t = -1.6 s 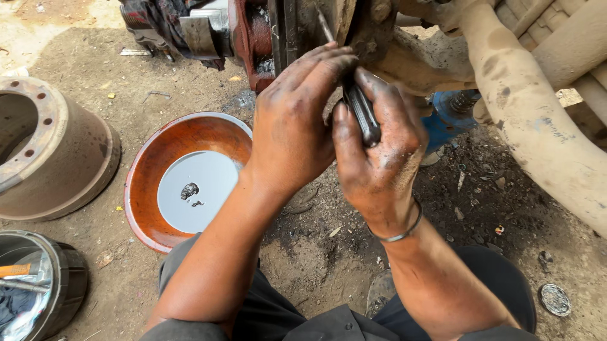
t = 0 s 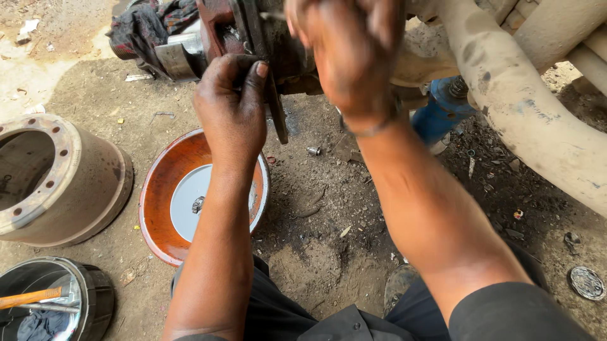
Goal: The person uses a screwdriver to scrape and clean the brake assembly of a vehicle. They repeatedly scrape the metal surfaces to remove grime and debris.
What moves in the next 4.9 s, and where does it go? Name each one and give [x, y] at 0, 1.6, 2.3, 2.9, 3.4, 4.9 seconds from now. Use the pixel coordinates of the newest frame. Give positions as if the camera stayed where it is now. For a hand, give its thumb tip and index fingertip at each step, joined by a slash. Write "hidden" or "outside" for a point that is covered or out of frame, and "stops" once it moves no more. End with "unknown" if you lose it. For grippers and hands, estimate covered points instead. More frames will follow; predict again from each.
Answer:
black-handled screwdriver: [302, 19] [298, 14] [248, 60] [256, 78] [251, 31] [258, 73]
left hand: [263, 63]/[258, 67] [253, 66]/[249, 73] [253, 79]/[250, 73] [261, 76]/[259, 71] [232, 72]/[244, 64] [252, 76]/[257, 69]
right hand: [308, 1]/[317, 34] outside/[321, 1] [236, 76]/[241, 77] [232, 151]/[235, 142] [242, 98]/[235, 88] [252, 122]/[237, 120]

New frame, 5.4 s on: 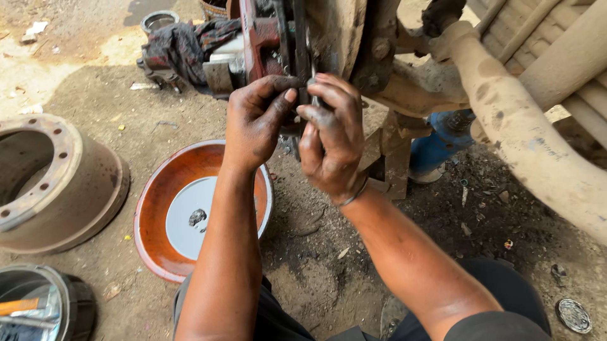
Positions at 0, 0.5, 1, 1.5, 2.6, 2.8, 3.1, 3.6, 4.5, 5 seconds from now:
black-handled screwdriver: [315, 83] [339, 105] [328, 100] [322, 57] [319, 62] [323, 85] [323, 73] [323, 101] [330, 102] [331, 100]
left hand: [292, 92]/[298, 88] [293, 94]/[299, 87] [293, 96]/[297, 87] [290, 93]/[296, 89] [288, 91]/[296, 86] [289, 93]/[296, 87] [290, 95]/[296, 87] [291, 96]/[295, 87] [293, 97]/[294, 85] [374, 123]/[334, 65]
right hand: [314, 127]/[307, 116] [333, 125]/[337, 105] [340, 93]/[332, 80] [334, 74]/[325, 56] [334, 66]/[325, 53] [333, 76]/[324, 61] [334, 85]/[323, 72] [334, 103]/[326, 96] [340, 101]/[332, 93] [361, 112]/[328, 116]

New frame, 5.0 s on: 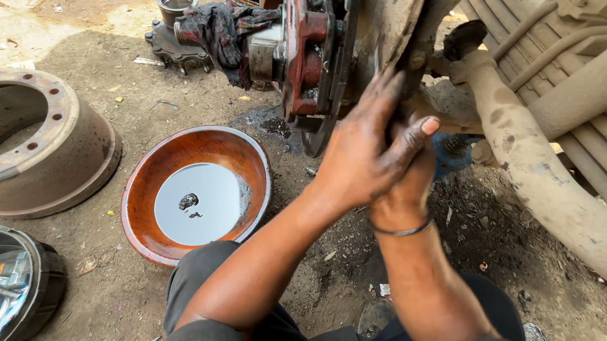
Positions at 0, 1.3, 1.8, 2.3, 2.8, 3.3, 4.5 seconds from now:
black-handled screwdriver: [387, 99] [404, 75] [397, 80] [388, 90] [396, 78] [402, 82] [397, 90]
left hand: [430, 126]/[396, 68] [424, 148]/[413, 64] [393, 110]/[393, 62] [385, 105]/[395, 69] [385, 107]/[395, 59] [386, 113]/[403, 72] [394, 125]/[403, 74]
right hand: [412, 115]/[378, 115] [418, 101]/[409, 93] [411, 87]/[408, 77] [402, 84]/[405, 74] [406, 81]/[401, 74] [411, 100]/[408, 93] [414, 101]/[412, 92]

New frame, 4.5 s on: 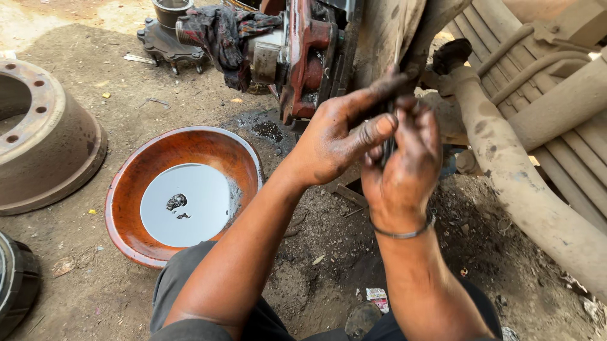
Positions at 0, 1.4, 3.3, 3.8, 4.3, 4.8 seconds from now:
black-handled screwdriver: [393, 97] hidden hidden hidden hidden [490, 16]
left hand: [391, 129]/[398, 82] [351, 120]/[347, 48] [376, 118]/[362, 47] [372, 115]/[357, 46] stops
right hand: [408, 108]/[406, 100] [424, 18]/[431, 14] unknown

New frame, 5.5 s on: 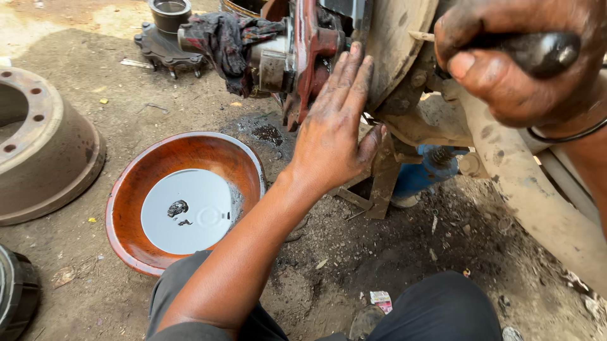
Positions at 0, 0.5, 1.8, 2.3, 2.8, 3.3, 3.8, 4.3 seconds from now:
black-handled screwdriver: [488, 45] hidden hidden hidden [477, 6] [388, 62] [380, 78] [388, 66]
left hand: [380, 130]/[362, 55] [380, 126]/[361, 53] [379, 128]/[362, 55] [381, 127]/[361, 54] [376, 129]/[360, 55] [344, 105]/[345, 42] stops
right hand: [470, 48]/[471, 50] [446, 42]/[448, 45] [444, 23]/[444, 30] unknown

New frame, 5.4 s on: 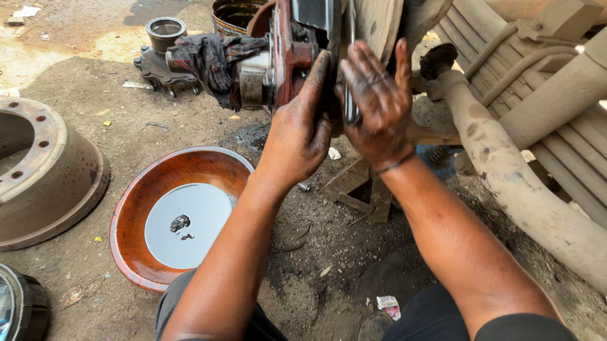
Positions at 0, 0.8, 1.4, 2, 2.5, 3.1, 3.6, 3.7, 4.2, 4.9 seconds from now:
black-handled screwdriver: [351, 64] [384, 47] [360, 78] [361, 79] [372, 109] [394, 107] [406, 109] [392, 101] [380, 111] [373, 111]
left hand: [325, 114]/[319, 49] [322, 115]/[318, 50] [326, 113]/[324, 49] [325, 114]/[323, 47] [323, 113]/[323, 47] [319, 113]/[324, 53] [319, 115]/[327, 56] stops
right hand: [341, 87]/[341, 67] [363, 65]/[371, 47] [354, 76]/[363, 60] [352, 95]/[359, 80] [368, 112]/[374, 98] [390, 101]/[386, 91] [398, 109]/[394, 96] [389, 109]/[385, 97] [383, 118]/[377, 111] [375, 117]/[370, 107]

